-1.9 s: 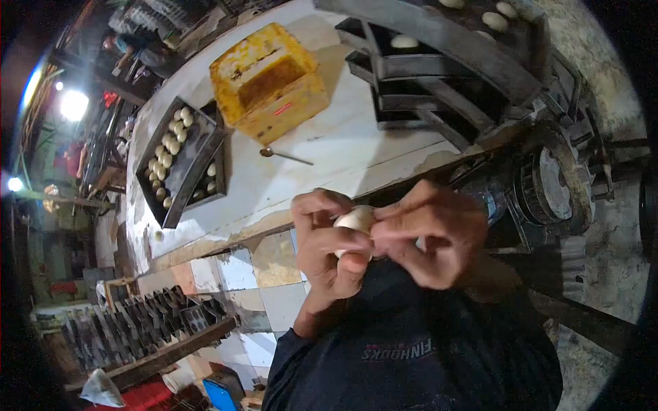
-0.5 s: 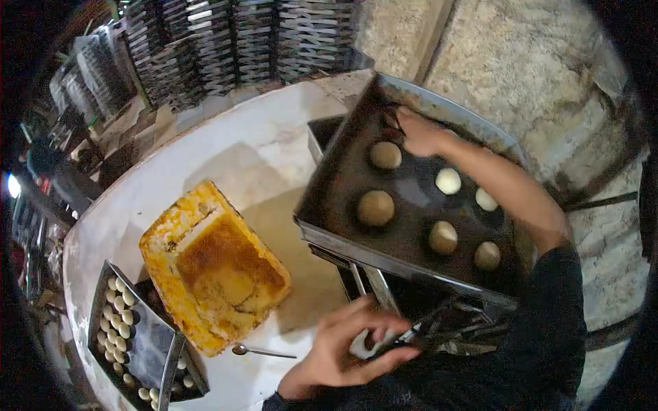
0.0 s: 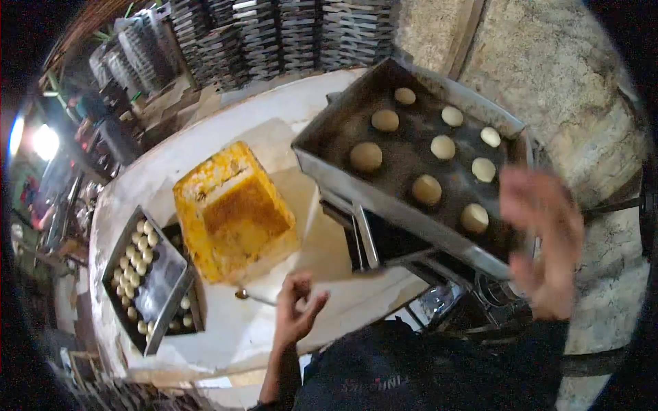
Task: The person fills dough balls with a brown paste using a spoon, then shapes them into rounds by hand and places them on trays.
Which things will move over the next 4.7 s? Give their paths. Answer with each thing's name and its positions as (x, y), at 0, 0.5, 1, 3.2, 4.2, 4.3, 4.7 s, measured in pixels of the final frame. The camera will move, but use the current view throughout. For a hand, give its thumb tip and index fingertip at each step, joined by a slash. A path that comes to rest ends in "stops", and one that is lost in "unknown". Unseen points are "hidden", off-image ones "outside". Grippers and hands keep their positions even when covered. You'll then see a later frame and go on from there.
metal baking tray: hidden hidden hidden outside (83, 267) (99, 230) (478, 152)
left hand: (324, 293)/(310, 277) (331, 337)/(320, 323) outside outside outside/(90, 398) outside/(104, 409) outside/(178, 410)
right hand: (505, 250)/(498, 204) (511, 298)/(554, 271) outside (177, 402)/(180, 401) (121, 406)/(112, 384) outside/(123, 403) unknown

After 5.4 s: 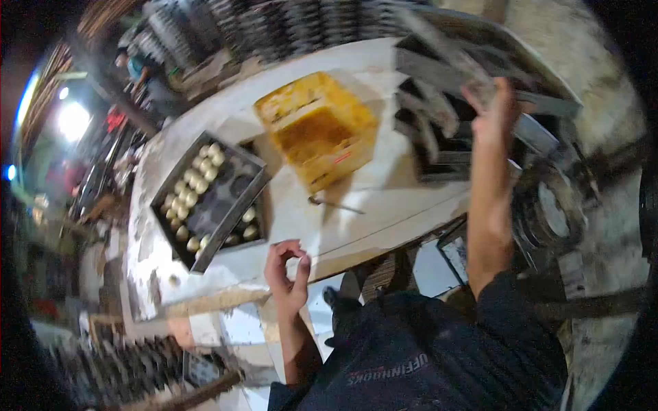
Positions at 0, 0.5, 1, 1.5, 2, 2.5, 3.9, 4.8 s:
metal spoon: (335, 206) (335, 206) (335, 206) (335, 206) (335, 206) (326, 208) (290, 171) (335, 205)
dough ball: hidden (181, 238) (186, 221) (393, 232) (368, 236) (262, 214) (264, 162) (410, 233)
left hand: (306, 255)/(298, 244) (185, 237)/(177, 230) (195, 227)/(188, 219) (392, 237)/(385, 217) (363, 232)/(372, 230) (249, 213)/(264, 205) (250, 160)/(268, 155) (398, 228)/(407, 215)
right hand: (492, 80)/(530, 106) (454, 130)/(464, 115) (324, 197)/(328, 196) (391, 260)/(395, 225) (381, 212)/(373, 207) (338, 212)/(338, 203) (304, 170)/(294, 161) (581, 163)/(576, 135)

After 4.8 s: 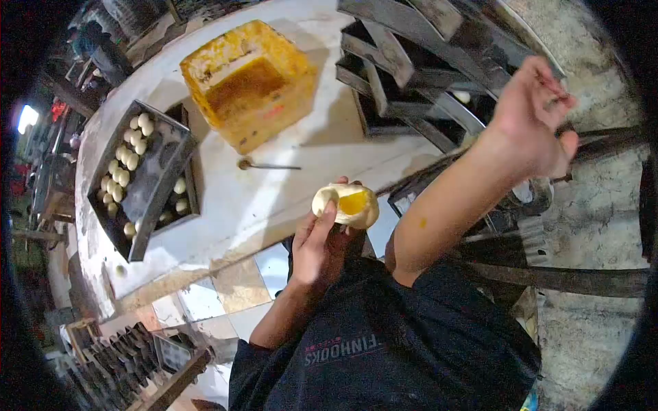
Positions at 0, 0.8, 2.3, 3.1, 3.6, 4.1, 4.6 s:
dough ball: (345, 206) (354, 278) (167, 293) (435, 123) outside hidden hidden
dough ball: (130, 229) (130, 229) (130, 229) (130, 229) (130, 229) (130, 229) (115, 214)
left hand: (329, 201)/(342, 182) (321, 286)/(344, 251) (144, 306)/(169, 289) (438, 144)/(433, 128) (466, 113)/(435, 63) (167, 218)/(156, 209) (123, 207)/(116, 212)
right hand: (575, 139)/(575, 106) (439, 203)/(430, 191) (183, 287)/(174, 272) (478, 123)/(469, 94) outside unknown

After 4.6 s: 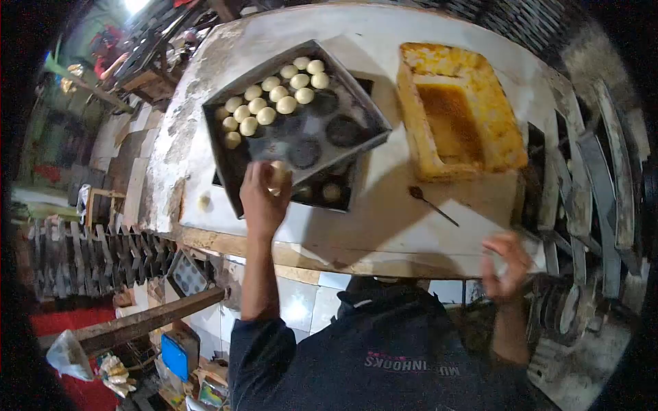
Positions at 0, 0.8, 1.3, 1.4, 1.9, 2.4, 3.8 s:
metal spoon: (433, 206) (433, 206) (426, 203) (420, 205) (452, 149) (444, 167) (437, 214)
dough ball: (275, 177) (512, 291) (412, 228) (396, 209) (387, 167) (381, 172) (490, 308)
left hand: (290, 174)/(275, 174) (526, 303)/(522, 282) (403, 216)/(413, 214) (384, 199)/(397, 195) (384, 157)/(389, 152) (375, 164)/(381, 158) (495, 323)/(492, 275)
right hand: (484, 259)/(487, 244) (532, 288)/(523, 284) (441, 207)/(447, 202) (435, 210)/(441, 201) (466, 146)/(463, 149) (459, 157)/(454, 157) (508, 316)/(517, 310)

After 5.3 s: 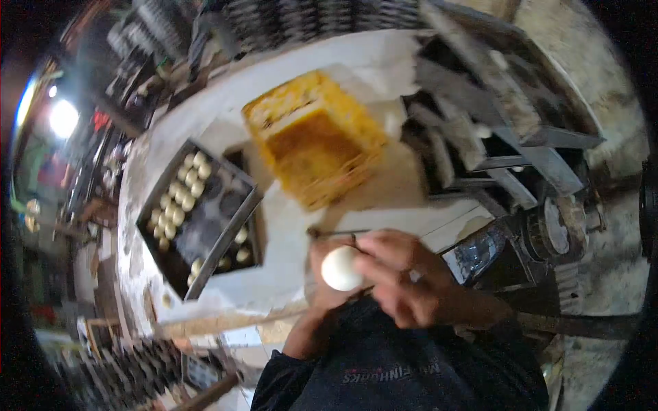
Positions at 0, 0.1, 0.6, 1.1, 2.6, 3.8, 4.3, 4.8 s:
metal spoon: (337, 232) (337, 232) (337, 232) (337, 232) (337, 232) (310, 167) (311, 174) (309, 228)
dough ball: (342, 268) (383, 237) (525, 99) hidden hidden hidden hidden hidden
dough ball: (197, 266) (197, 266) (197, 266) (197, 266) (364, 264) (273, 263) (277, 248) (289, 241)
left hand: (373, 259)/(360, 248) (421, 246)/(410, 237) (501, 238)/(492, 190) (269, 271)/(255, 255) (396, 279)/(394, 268) (243, 223)/(253, 218) (244, 211)/(253, 203) (257, 227)/(270, 219)
right hand: (380, 286)/(362, 262) (407, 277)/(396, 252) (535, 106)/(526, 100) (562, 157)/(546, 109) (399, 248)/(386, 248) (322, 159)/(326, 159) (315, 162)/(317, 165) (328, 238)/(310, 224)

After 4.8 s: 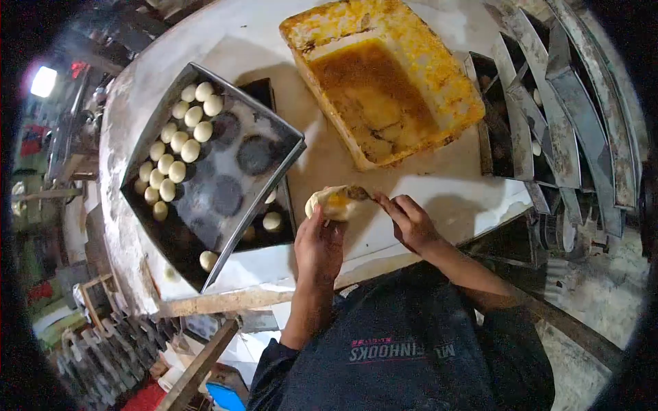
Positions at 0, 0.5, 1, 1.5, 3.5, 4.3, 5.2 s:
metal spoon: (371, 198) (379, 200) (385, 202) stops
dough ball: (331, 203) (395, 241) (450, 360) (355, 400) hidden hidden hidden
dough ball: (209, 261) (209, 261) (209, 261) (209, 261) hidden (230, 297) (468, 279)
left hand: (320, 209)/(333, 192) (386, 258)/(381, 224) (464, 384)/(464, 359) outside/(359, 402) (472, 272)/(465, 253) (244, 300)/(225, 298) (481, 287)/(479, 274)
right hand: (398, 215)/(380, 198) (424, 238)/(414, 227) (486, 364)/(495, 347) outside unknown

